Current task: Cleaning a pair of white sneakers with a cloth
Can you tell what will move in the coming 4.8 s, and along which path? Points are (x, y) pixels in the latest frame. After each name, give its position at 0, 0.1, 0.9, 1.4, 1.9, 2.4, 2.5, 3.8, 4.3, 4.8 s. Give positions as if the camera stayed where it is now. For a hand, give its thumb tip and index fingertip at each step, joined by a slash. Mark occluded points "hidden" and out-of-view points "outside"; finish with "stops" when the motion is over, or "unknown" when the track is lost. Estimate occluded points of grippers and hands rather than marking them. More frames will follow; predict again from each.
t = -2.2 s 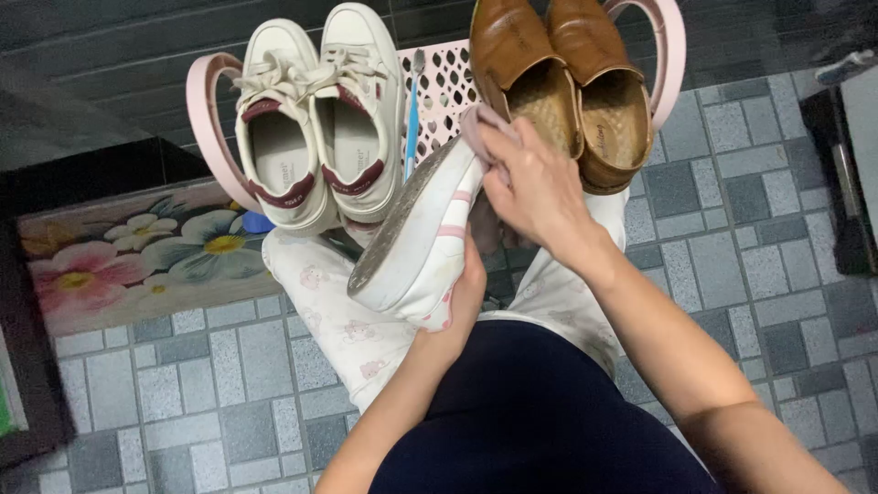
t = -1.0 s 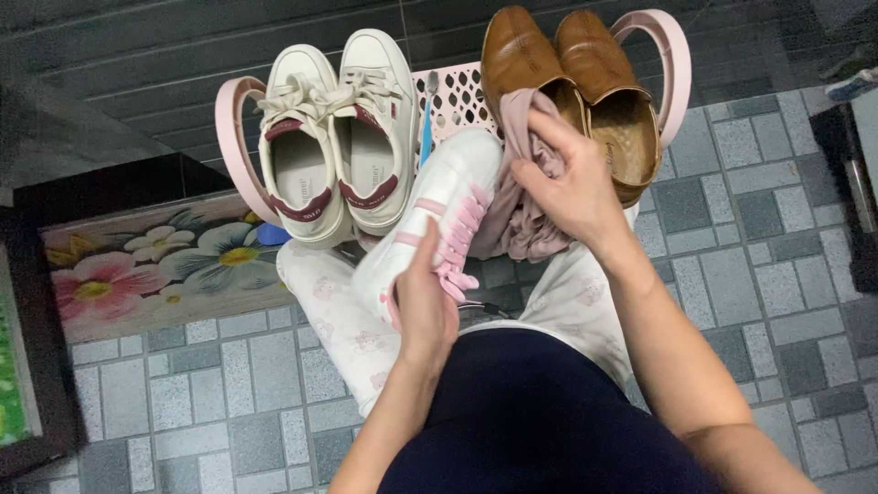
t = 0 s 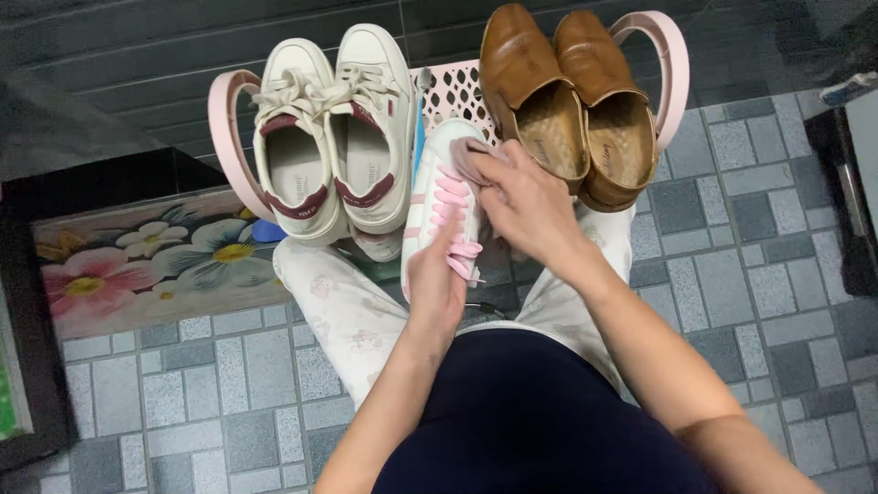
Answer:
white sneaker with pink laces: (443, 209) (447, 207) (474, 184) (451, 165) (459, 177) (477, 198) (481, 195) (467, 218) (467, 207) (461, 227)
dusty pink cloth: (475, 165) (496, 193) (496, 233) (491, 249) (583, 266) (576, 193) (559, 166) (480, 173) (511, 226) (483, 195)
left hand: (451, 218)/(457, 204) (472, 229)/(471, 221) (471, 224)/(488, 207) (431, 211)/(466, 195) (439, 226)/(467, 202) (442, 207)/(476, 192) (438, 205)/(470, 197) (451, 205)/(465, 198) (456, 204)/(482, 200) (449, 203)/(472, 195)
right hand: (488, 194)/(468, 158) (494, 195)/(485, 155) (496, 254)/(500, 217) (536, 231)/(533, 183) (739, 261)/(633, 188) (590, 177)/(599, 147) (550, 157)/(567, 127) (472, 193)/(475, 153) (499, 240)/(519, 200) (435, 135)/(454, 93)

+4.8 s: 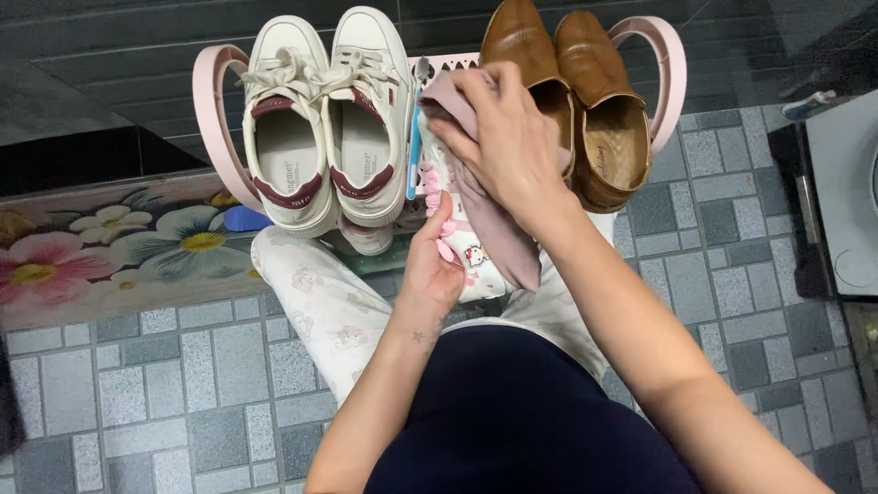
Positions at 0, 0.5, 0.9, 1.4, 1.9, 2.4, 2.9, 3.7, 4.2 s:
white sneaker with pink laces: (456, 220) (463, 195) (450, 183) (468, 184) (463, 224) (445, 248) (454, 261) (454, 251) (424, 246)
dusty pink cloth: (483, 185) (517, 256) (494, 218) (510, 226) (546, 191) (564, 204) (559, 232) (581, 216) (529, 205)
left hand: (444, 195)/(467, 187) (452, 196)/(473, 187) (438, 179)/(460, 172) (441, 187)/(471, 173) (466, 254)/(461, 218) (445, 281)/(450, 263) (462, 280)/(461, 256) (445, 268)/(447, 234) (447, 256)/(448, 250)
right hand: (435, 123)/(455, 80) (523, 273)/(521, 239) (499, 234)/(498, 196) (501, 236)/(510, 197) (534, 198)/(546, 156) (540, 204)/(549, 152) (539, 210)/(537, 175) (569, 220)/(573, 193) (521, 154)/(535, 145)

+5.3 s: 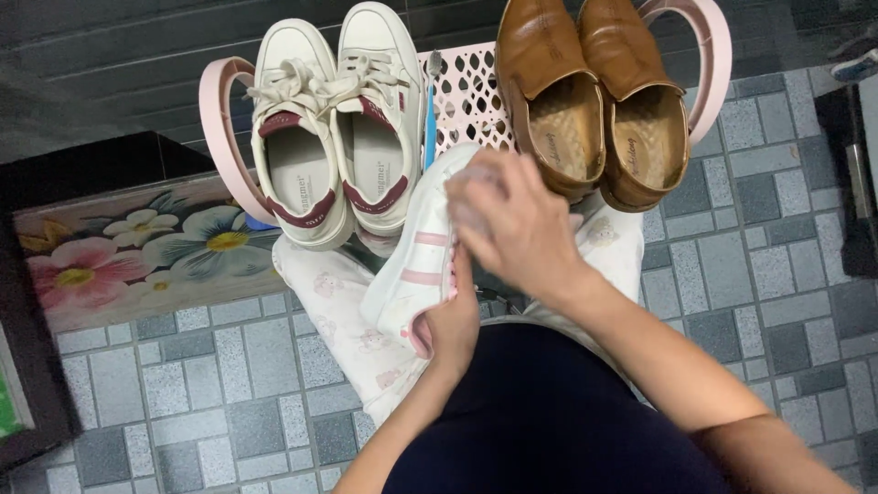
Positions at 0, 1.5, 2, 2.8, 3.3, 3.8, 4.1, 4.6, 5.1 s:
white sneaker with pink laces: (423, 247) (436, 265) (418, 276) (418, 278) (438, 261) (432, 274) (448, 269) (426, 274) (410, 287)
dusty pink cloth: (473, 195) (553, 231) (567, 236) (578, 243) (568, 248) (571, 263) (578, 261) (576, 257) (574, 250)
left hand: (465, 253)/(457, 233) (453, 287)/(452, 268) (448, 292)/(447, 269) (449, 300)/(450, 282) (434, 280)/(432, 243) (447, 298)/(452, 272) (437, 294)/(442, 268) (434, 290)/(439, 272) (436, 300)/(432, 273)
right hand: (457, 216)/(463, 186) (535, 219)/(545, 194) (551, 245)/(546, 208) (557, 257)/(559, 217) (534, 264)/(558, 219) (556, 244)/(558, 226) (566, 251)/(547, 218) (561, 242)/(545, 222) (556, 239)/(551, 220)

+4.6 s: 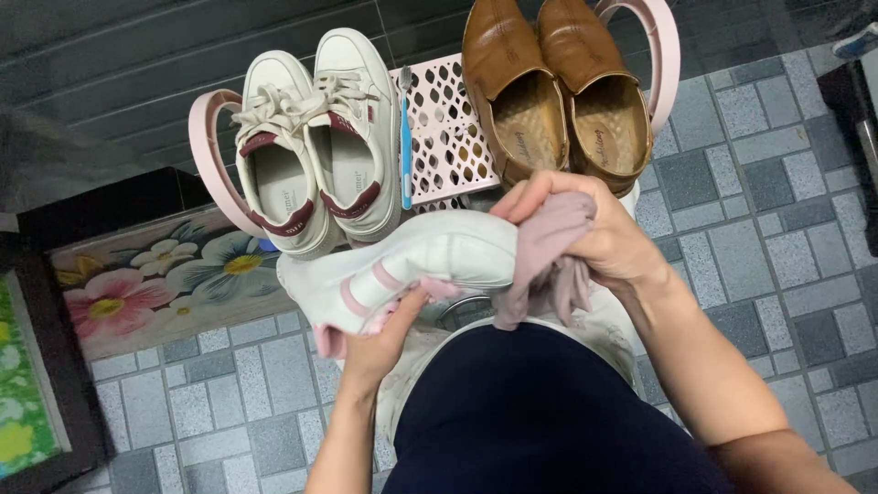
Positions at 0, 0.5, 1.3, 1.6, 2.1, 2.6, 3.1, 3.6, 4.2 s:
white sneaker with pink laces: (409, 274) (394, 287) (384, 308) (404, 294) (386, 321) (432, 253) (426, 249) (394, 278) (397, 279)
dusty pink cloth: (549, 250) (548, 244) (545, 233) (562, 257) (531, 247) (534, 221) (524, 210) (535, 211) (536, 206)
left hand: (422, 291)/(427, 273) (424, 301)/(418, 274) (429, 347)/(416, 309) (434, 322)/(431, 296) (432, 343)/(424, 301) (431, 267)/(432, 236) (459, 279)/(460, 262) (435, 299)/(435, 285) (440, 295)/(436, 290)
right hand: (534, 236)/(517, 217) (530, 234)/(524, 216) (524, 237)/(505, 210) (553, 247)/(518, 231) (507, 262)/(499, 235) (528, 202)/(504, 168) (498, 211)/(504, 148) (506, 228)/(506, 170) (516, 208)/(509, 160)

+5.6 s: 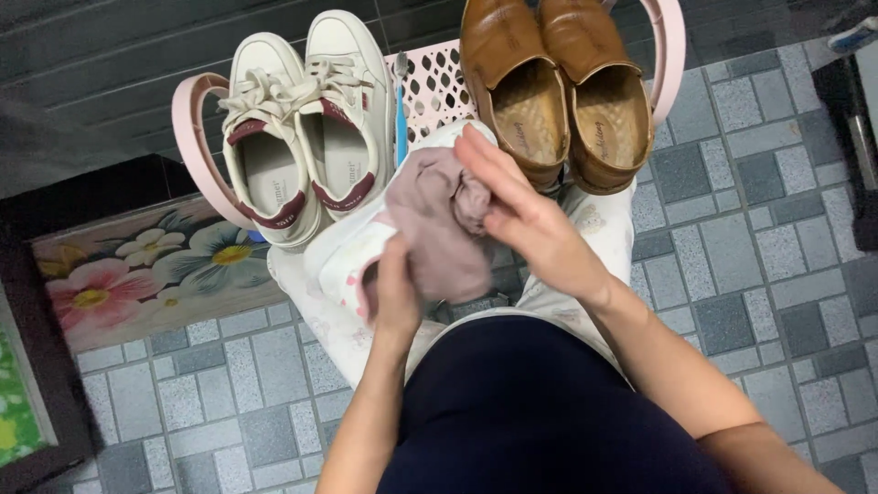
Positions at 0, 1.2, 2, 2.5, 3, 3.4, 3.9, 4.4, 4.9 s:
white sneaker with pink laces: (377, 240) (389, 246) (398, 247) (393, 232) (398, 250) (394, 238) (415, 204) (417, 210) (417, 214)
dusty pink cloth: (442, 220) (650, 180) (465, 163) (421, 252) (423, 210) (468, 151) (469, 138) (428, 111) (424, 130)
left hand: (404, 236)/(430, 221) (439, 252)/(440, 255) (451, 238)/(446, 221) (458, 249)/(451, 223) (440, 248)/(439, 229) (440, 234)/(436, 215) (410, 216)/(414, 187) (426, 205)/(430, 188) (435, 209)/(446, 201)
right hand: (489, 225)/(466, 144) (594, 200)/(607, 117) (453, 211)/(479, 109) (430, 287)/(392, 264) (427, 234)/(386, 227) (461, 146)/(449, 102) (467, 153)/(475, 76) (431, 146)/(413, 82) (411, 128)/(404, 82)

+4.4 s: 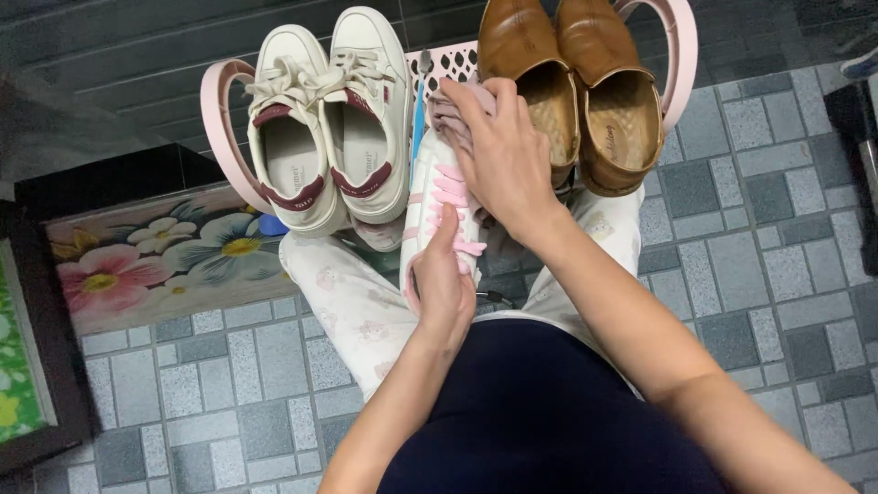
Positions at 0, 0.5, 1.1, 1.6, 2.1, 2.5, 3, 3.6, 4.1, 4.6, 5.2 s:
white sneaker with pink laces: (439, 213) (439, 217) (441, 216) (446, 227) (460, 211) (454, 230) (446, 241) (439, 253) (471, 212) (453, 221) (459, 222)
dusty pink cloth: (460, 117) (456, 134) (479, 143) (510, 164) (568, 169) (560, 164) (550, 172) (554, 170) (597, 169) (537, 157) (540, 154)
left hand: (449, 208)/(453, 192) (456, 213)/(468, 206) (463, 220)/(474, 216) (485, 251)/(481, 233) (459, 254)/(457, 232) (486, 271)/(488, 257) (480, 275)/(482, 267) (485, 273)/(480, 252) (469, 249)/(464, 213) (479, 254)/(471, 228) (485, 258)/(477, 233)
right hand: (459, 151)/(448, 88) (443, 132)/(440, 87) (444, 107)/(445, 50) (475, 190)/(513, 121) (583, 101)/(546, 95) (556, 121)/(552, 99) (518, 158)/(555, 115) (525, 159)/(557, 123) (627, 102)/(541, 107) (503, 139)/(555, 103) (511, 136)/(538, 108)

